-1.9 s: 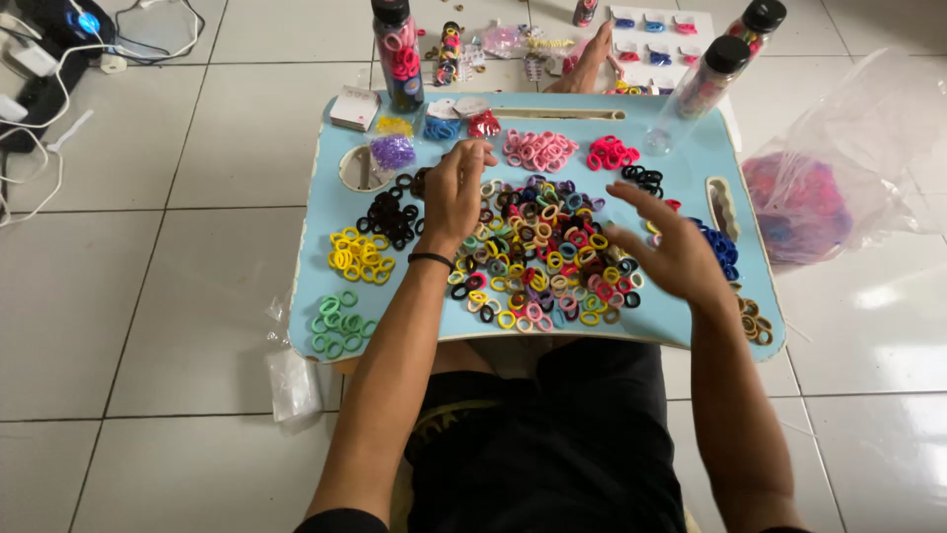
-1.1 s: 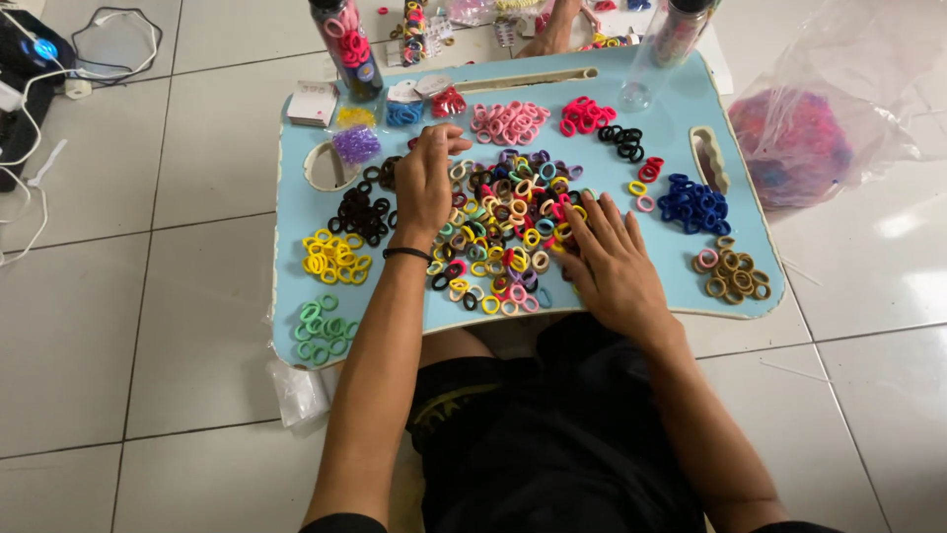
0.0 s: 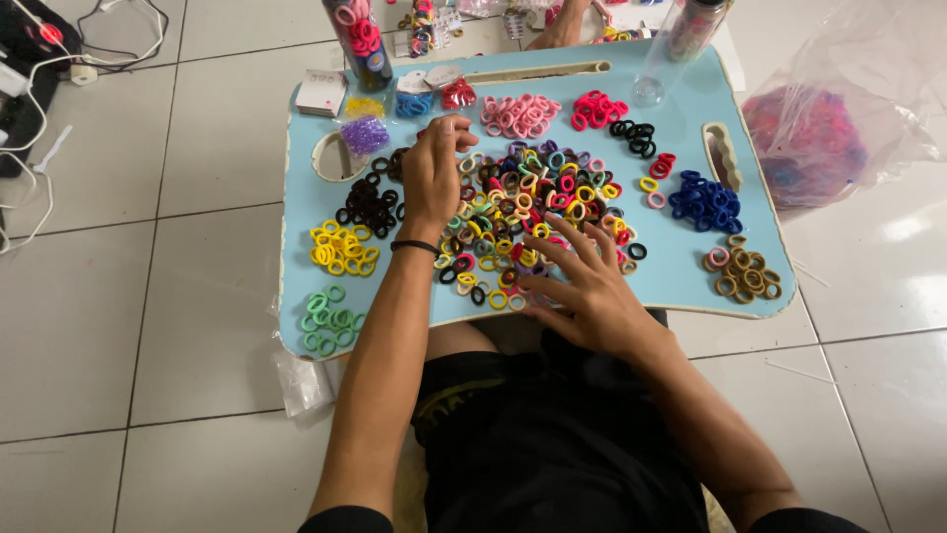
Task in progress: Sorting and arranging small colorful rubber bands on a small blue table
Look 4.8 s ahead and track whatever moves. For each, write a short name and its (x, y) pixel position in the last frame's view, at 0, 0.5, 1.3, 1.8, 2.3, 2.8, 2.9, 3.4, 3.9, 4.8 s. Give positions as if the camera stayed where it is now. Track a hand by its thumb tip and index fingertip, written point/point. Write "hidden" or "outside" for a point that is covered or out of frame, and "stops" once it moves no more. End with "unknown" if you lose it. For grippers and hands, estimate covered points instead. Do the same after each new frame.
light pink hair tie: hidden (560, 277) (564, 123) (502, 115) hidden hidden hidden hidden hidden hidden
light pink hair tie: hidden (541, 285) (541, 285) (541, 285) (541, 285) (541, 285) (536, 285) (544, 277) (496, 122) hidden
right hand: (520, 307)/(521, 285) (551, 286)/(556, 279) (558, 124)/(567, 125) (488, 124)/(498, 118) (503, 118)/(510, 108) (510, 265)/(518, 261) (524, 283)/(537, 278) (545, 284)/(542, 280) (493, 116)/(499, 120) (589, 237)/(593, 230)

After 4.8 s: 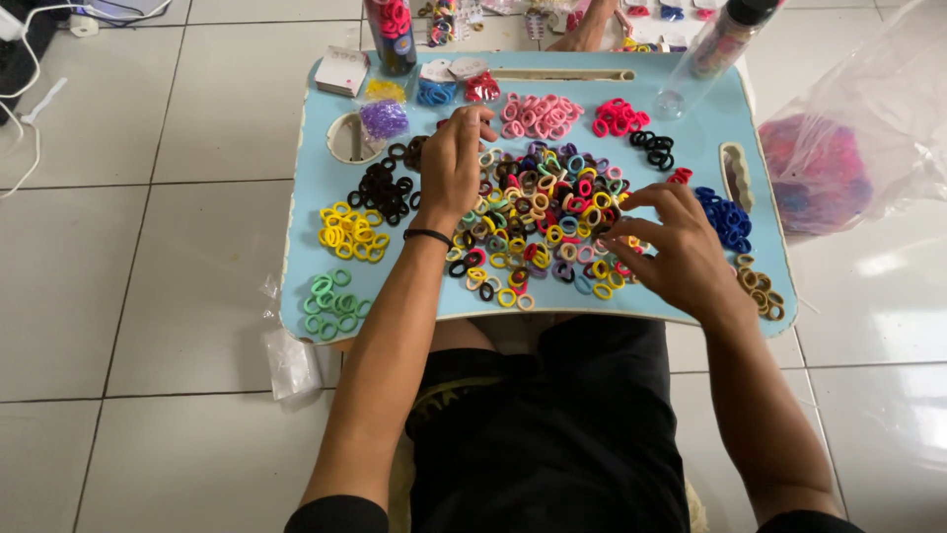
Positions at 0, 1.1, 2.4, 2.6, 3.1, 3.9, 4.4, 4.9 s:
light pink hair tie: (602, 244) (528, 108) hidden hidden hidden hidden hidden hidden
light pink hair tie: hidden hidden (554, 123) (518, 105) hidden hidden hidden hidden
right hand: (606, 241)/(611, 234) (523, 113)/(522, 100) (537, 129)/(545, 125) (522, 101)/(523, 101) (606, 157)/(613, 147) (643, 231)/(641, 222) stops

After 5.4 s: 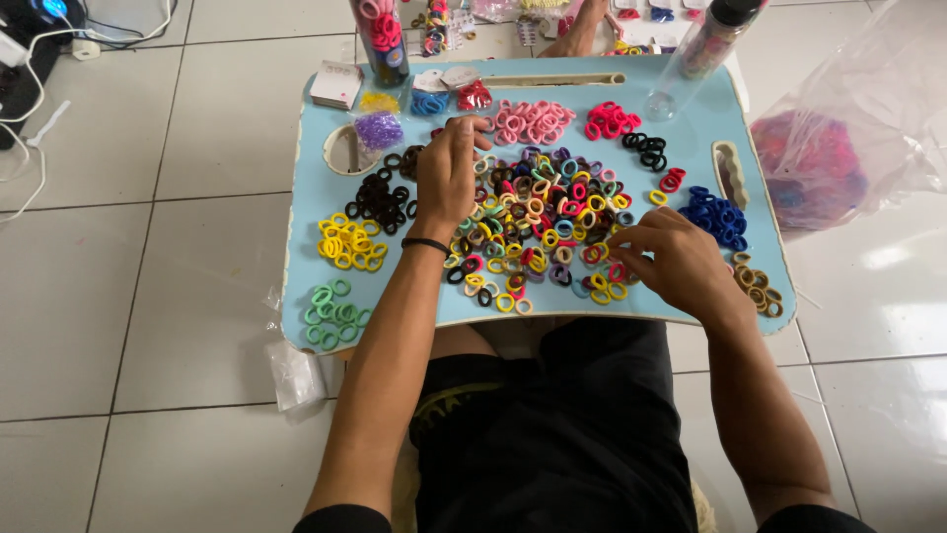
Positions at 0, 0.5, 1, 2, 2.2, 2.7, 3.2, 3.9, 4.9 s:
pile of mixed-color hair ties: (543, 228) (543, 228) (543, 228) (543, 228) (543, 228) (543, 228) (563, 228) stops
light pink hair tie: (616, 247) (620, 153) (516, 100) hidden hidden hidden hidden hidden hidden
left hand: (464, 125)/(488, 130) (464, 126)/(489, 128) (458, 126)/(484, 125) (455, 124)/(481, 124) (447, 126)/(471, 124) (411, 111)/(455, 108) (578, 243)/(583, 174) (530, 174)/(543, 161) (528, 203)/(525, 204)
right hand: (614, 256)/(614, 246) (626, 151)/(629, 151) (514, 92)/(516, 95) (597, 89)/(600, 94) (632, 89)/(639, 119) (625, 101)/(626, 130) (628, 103)/(623, 124) (623, 106)/(623, 129) (620, 110)/(621, 129)

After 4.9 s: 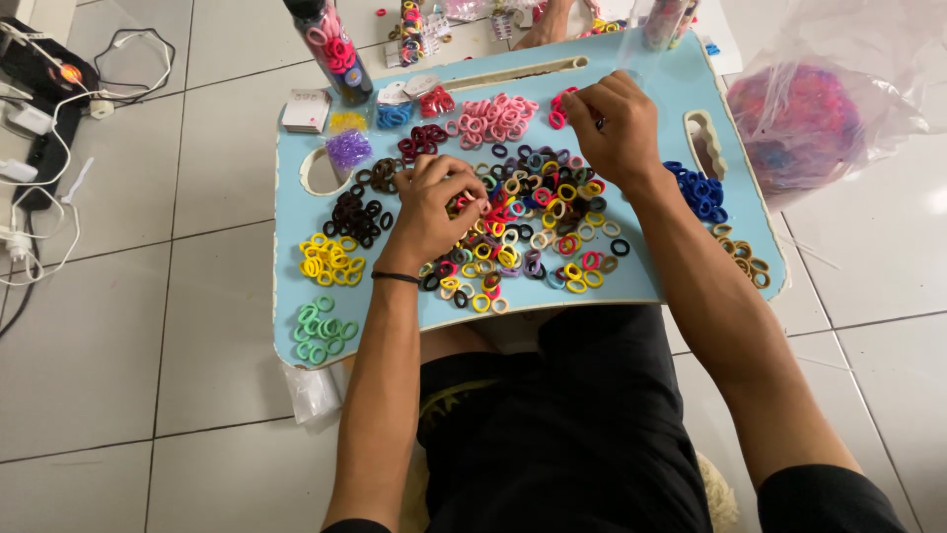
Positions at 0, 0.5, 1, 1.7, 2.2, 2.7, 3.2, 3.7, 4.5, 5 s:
light pink hair tie: (482, 206) (467, 116) hidden hidden hidden hidden hidden hidden hidden hidden
light pink hair tie: hidden hidden hidden hidden hidden (489, 175) (456, 98) hidden hidden hidden
left hand: (485, 202)/(482, 203) (467, 114)/(469, 115) (475, 201)/(474, 185) (467, 183)/(489, 181) (476, 206)/(468, 197) (493, 175)/(483, 177) (461, 101)/(458, 100) (463, 198)/(462, 171) (484, 234)/(495, 183) (448, 206)/(456, 185)

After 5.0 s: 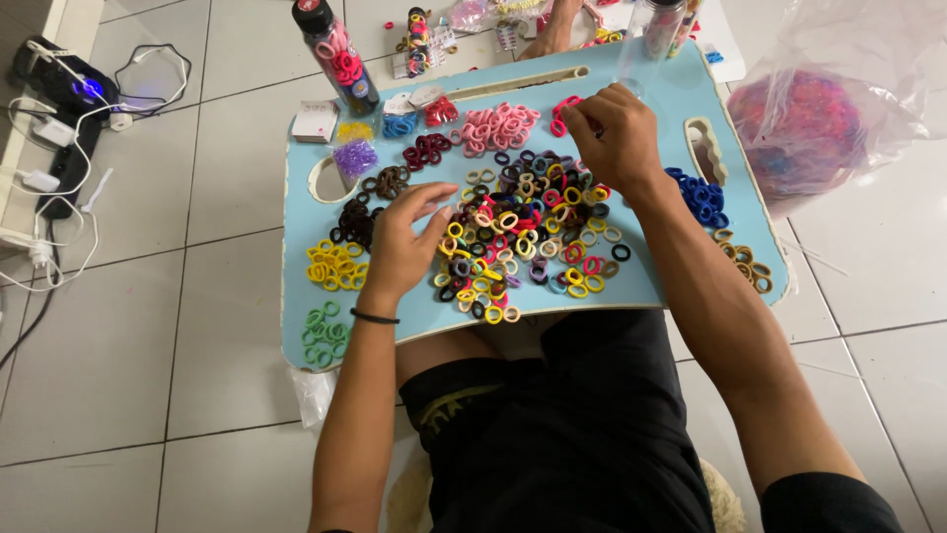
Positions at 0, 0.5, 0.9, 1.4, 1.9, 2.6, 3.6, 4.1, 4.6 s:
yellow hair tie: (454, 230) (454, 230) (452, 233) (355, 239) hidden hidden hidden hidden hidden
left hand: (449, 209)/(456, 189) (452, 264)/(459, 227) (444, 252)/(454, 238) (362, 250)/(353, 244) (389, 280)/(385, 256) (444, 243)/(448, 246) (518, 431)/(534, 426) (538, 337)/(542, 322) (541, 340)/(534, 320)

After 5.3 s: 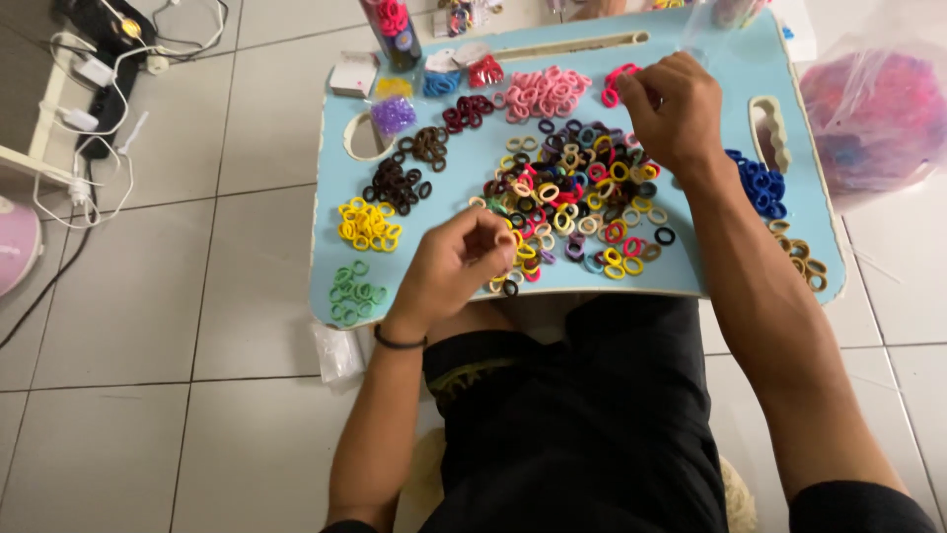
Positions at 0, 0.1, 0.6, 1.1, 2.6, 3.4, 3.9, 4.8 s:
beige hair tie: (505, 240) (508, 216) (520, 212) hidden hidden hidden hidden hidden
left hand: (513, 250)/(505, 247) (512, 223)/(502, 225) (523, 214)/(517, 213) (526, 198)/(527, 198) (604, 157)/(594, 166) (595, 421)/(600, 421) (552, 325)/(554, 318) (511, 329)/(493, 318)
right hand: (621, 76)/(631, 102) (625, 76)/(637, 103) (622, 76)/(634, 102) (621, 77)/(629, 99) (598, 84)/(601, 80) (620, 67)/(635, 84) (627, 68)/(645, 86) (631, 68)/(650, 88)

